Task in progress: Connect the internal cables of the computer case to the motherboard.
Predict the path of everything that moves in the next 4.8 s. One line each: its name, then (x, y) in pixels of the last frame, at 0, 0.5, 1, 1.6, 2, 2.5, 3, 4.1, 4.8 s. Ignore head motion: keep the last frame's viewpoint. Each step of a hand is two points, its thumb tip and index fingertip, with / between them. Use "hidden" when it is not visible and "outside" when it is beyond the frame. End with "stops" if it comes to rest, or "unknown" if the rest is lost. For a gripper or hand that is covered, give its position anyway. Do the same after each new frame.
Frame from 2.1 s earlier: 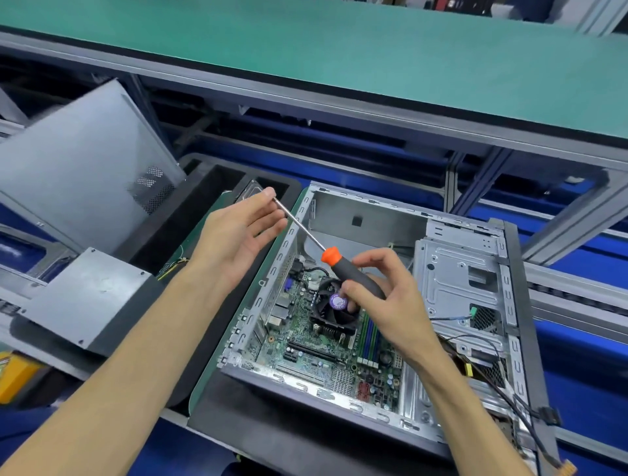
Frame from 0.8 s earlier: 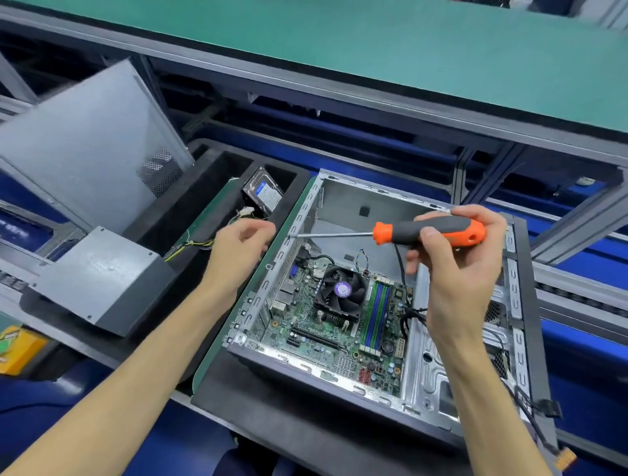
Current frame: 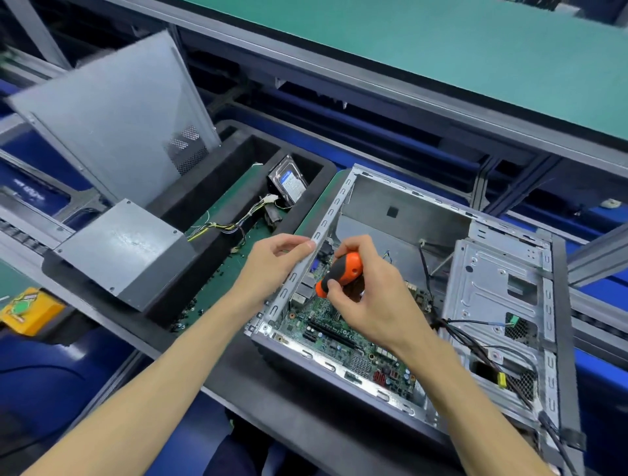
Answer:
orange and black screwdriver: (334, 277) (324, 281) (322, 279) (314, 282) (316, 267) (314, 270) (320, 267) (323, 273) (324, 275)
left hand: (314, 243)/(314, 242) (313, 242)/(314, 241) (314, 243)/(316, 242) (349, 254)/(340, 244) (321, 264)/(323, 257) (319, 276)/(331, 267) (342, 276)/(323, 255) (340, 285)/(327, 259) (331, 283)/(340, 275)
right hand: (325, 284)/(336, 260) (316, 289)/(323, 266) (306, 287)/(319, 264) (295, 286)/(308, 263) (292, 288)/(305, 277) (301, 289)/(309, 276) (306, 290)/(306, 270) (304, 296)/(309, 287) (303, 298)/(312, 288)

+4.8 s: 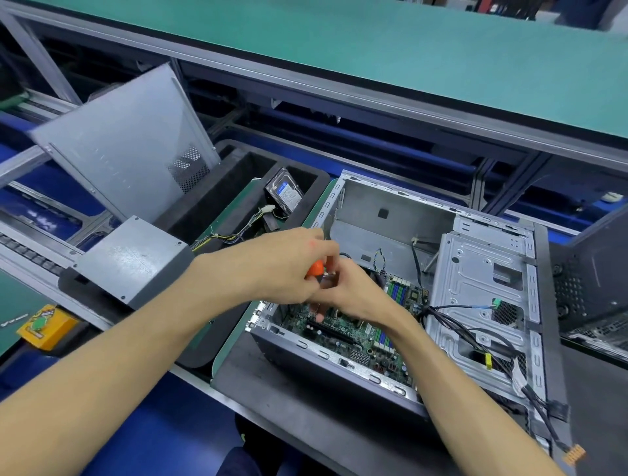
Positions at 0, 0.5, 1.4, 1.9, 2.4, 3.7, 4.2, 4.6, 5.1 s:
orange and black screwdriver: (315, 270) (315, 266) (308, 272) (342, 254) (281, 179) (256, 209) (319, 245) (350, 262) (353, 261)
left hand: (321, 276)/(329, 269) (332, 275)/(310, 255) (321, 277)/(317, 265) (283, 220)/(278, 233) (218, 247)/(221, 249) (225, 283)/(225, 290) (268, 181)/(276, 186) (303, 190)/(306, 196) (309, 189)/(312, 195)
right hand: (298, 293)/(306, 284) (302, 296)/(300, 281) (296, 300)/(299, 279) (342, 240)/(348, 236) (279, 218)/(292, 197) (254, 241)/(251, 229) (323, 254)/(311, 259) (353, 270)/(345, 285) (359, 284)/(361, 263)

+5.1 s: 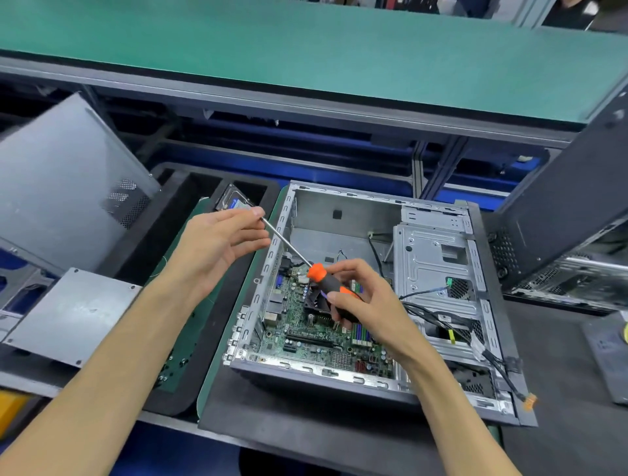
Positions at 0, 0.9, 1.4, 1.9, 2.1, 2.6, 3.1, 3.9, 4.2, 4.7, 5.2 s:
orange and black screwdriver: (318, 274) (342, 231) (371, 223) (299, 290) (285, 307) (281, 314) (279, 315) (268, 315) stops
left hand: (261, 213)/(266, 217) (270, 195)/(277, 194) (243, 224)/(258, 231) (265, 260)/(269, 259) (266, 263)/(267, 260) (267, 264)/(267, 262) (267, 264)/(267, 261) (271, 249)/(261, 266) (278, 315)/(275, 306) (274, 318)/(285, 311) (284, 316)/(294, 309)
right hand: (327, 295)/(326, 274) (365, 247)/(380, 239) (399, 220)/(425, 206) (298, 299)/(298, 264) (282, 315)/(280, 284) (278, 322)/(275, 294) (278, 325)/(275, 299) (250, 338)/(263, 306) (248, 341)/(255, 312) (259, 335)/(264, 317) (277, 320)/(274, 308)

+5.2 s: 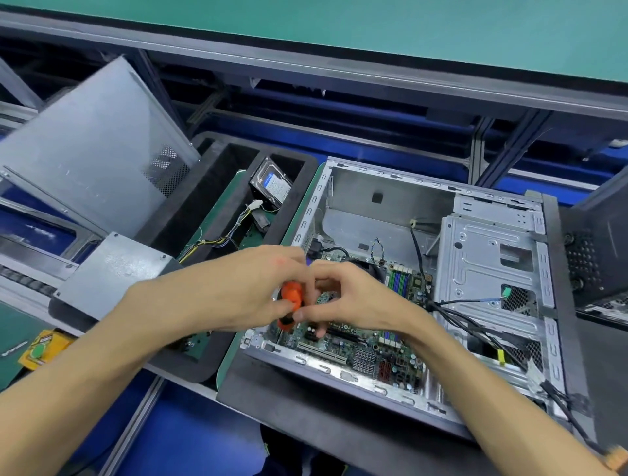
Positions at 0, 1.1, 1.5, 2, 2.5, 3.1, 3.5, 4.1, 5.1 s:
orange and black screwdriver: (289, 302) (284, 309) (284, 307) (284, 311) (285, 312) (287, 307) (287, 305) (286, 306) (338, 250)
left hand: (303, 310)/(314, 303) (303, 310)/(302, 302) (310, 309)/(289, 292) (296, 316)/(302, 302) (297, 313)/(309, 300) (318, 320)/(303, 288) (319, 317)/(304, 290) (306, 316)/(289, 295) (310, 204)/(318, 224)
right hand: (296, 312)/(293, 299) (294, 314)/(285, 303) (299, 312)/(285, 296) (295, 321)/(288, 309) (291, 324)/(284, 312) (295, 320)/(284, 306) (293, 321)/(284, 308) (295, 324)/(283, 305) (332, 234)/(326, 223)

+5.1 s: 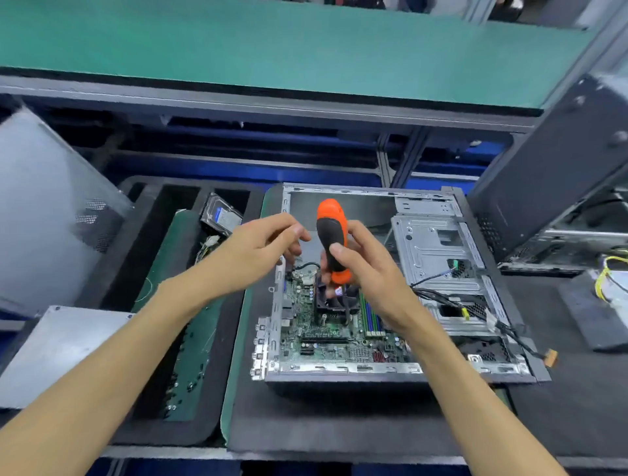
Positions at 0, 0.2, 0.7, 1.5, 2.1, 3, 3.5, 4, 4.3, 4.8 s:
orange and black screwdriver: (338, 260) (327, 254) (399, 325) (422, 354) (437, 349) (510, 292) (487, 237) (469, 234) (534, 246) (477, 345)
open computer case with motherboard: (383, 280) (383, 280) (371, 286) (375, 287) (367, 286) (380, 292) (372, 281) (369, 277) (371, 267) (371, 267)
left hand: (298, 227)/(306, 243) (302, 234)/(307, 243) (331, 227)/(338, 226) (336, 197)/(344, 189) (322, 199)/(328, 200) (256, 254)/(265, 251) (256, 274)/(259, 268) (259, 277)/(261, 276) (349, 229)/(343, 209) (437, 274)/(467, 285)
right hand: (330, 248)/(322, 240) (342, 236)/(339, 237) (386, 327)/(403, 343) (387, 350)/(416, 374) (399, 356)/(429, 368) (472, 308)/(493, 302) (452, 258)/(472, 247) (439, 254)/(458, 244) (505, 235)/(504, 250) (459, 346)/(464, 340)

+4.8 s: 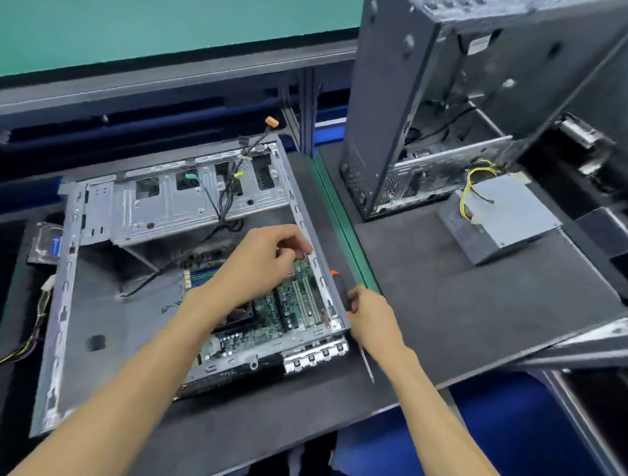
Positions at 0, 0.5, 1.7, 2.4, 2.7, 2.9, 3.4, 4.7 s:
orange and black screwdriver: (348, 309) (355, 349) hidden hidden hidden hidden hidden hidden
bundle of black case cables with coloured connectors: (232, 179) (232, 179) (231, 189) (212, 221) (216, 213) (206, 220) (211, 205) (234, 229)
left hand: (281, 252)/(310, 256) (224, 235)/(242, 230) (229, 210)/(216, 199) (191, 236)/(198, 227) (192, 224)/(199, 223) (188, 227)/(186, 236) (192, 210)/(205, 225) (217, 244)/(208, 236)
right hand: (344, 310)/(349, 301) (339, 236)/(343, 245) (227, 225)/(214, 211) (193, 245)/(200, 245) (202, 223)/(209, 231) (195, 233)/(201, 240) (203, 225)/(191, 236) (231, 231)/(230, 250)

